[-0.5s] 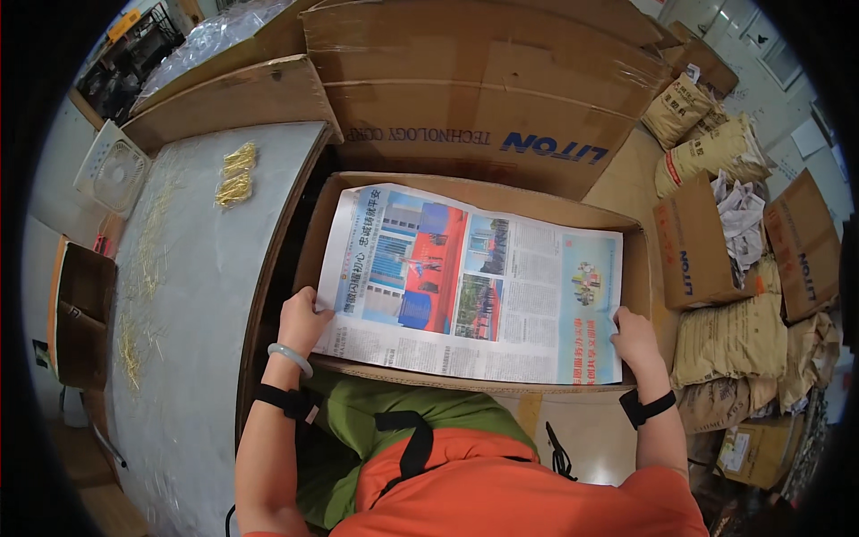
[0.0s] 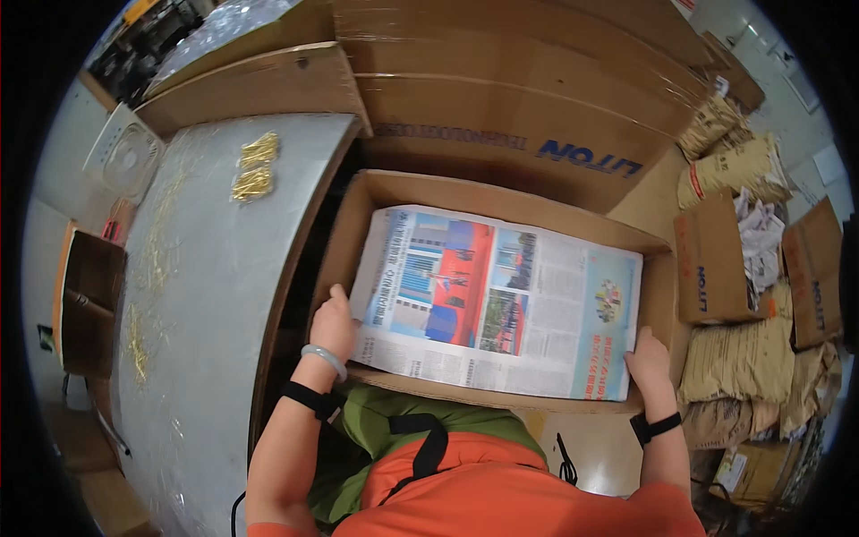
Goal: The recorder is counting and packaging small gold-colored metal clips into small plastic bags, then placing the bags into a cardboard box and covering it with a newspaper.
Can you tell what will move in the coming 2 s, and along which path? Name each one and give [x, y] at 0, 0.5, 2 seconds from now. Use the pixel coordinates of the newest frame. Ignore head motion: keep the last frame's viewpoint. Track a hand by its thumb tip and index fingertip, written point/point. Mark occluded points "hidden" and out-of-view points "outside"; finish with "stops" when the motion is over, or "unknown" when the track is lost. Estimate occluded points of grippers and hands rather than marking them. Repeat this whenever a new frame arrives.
clear plastic pack of gold clips: [255, 166] [255, 166] [292, 171]
left hand: [354, 320]/[341, 299] [399, 360]/[382, 359] [321, 481]/[318, 477]
right hand: [629, 354]/[642, 339] [573, 328]/[573, 326] [343, 148]/[345, 158]

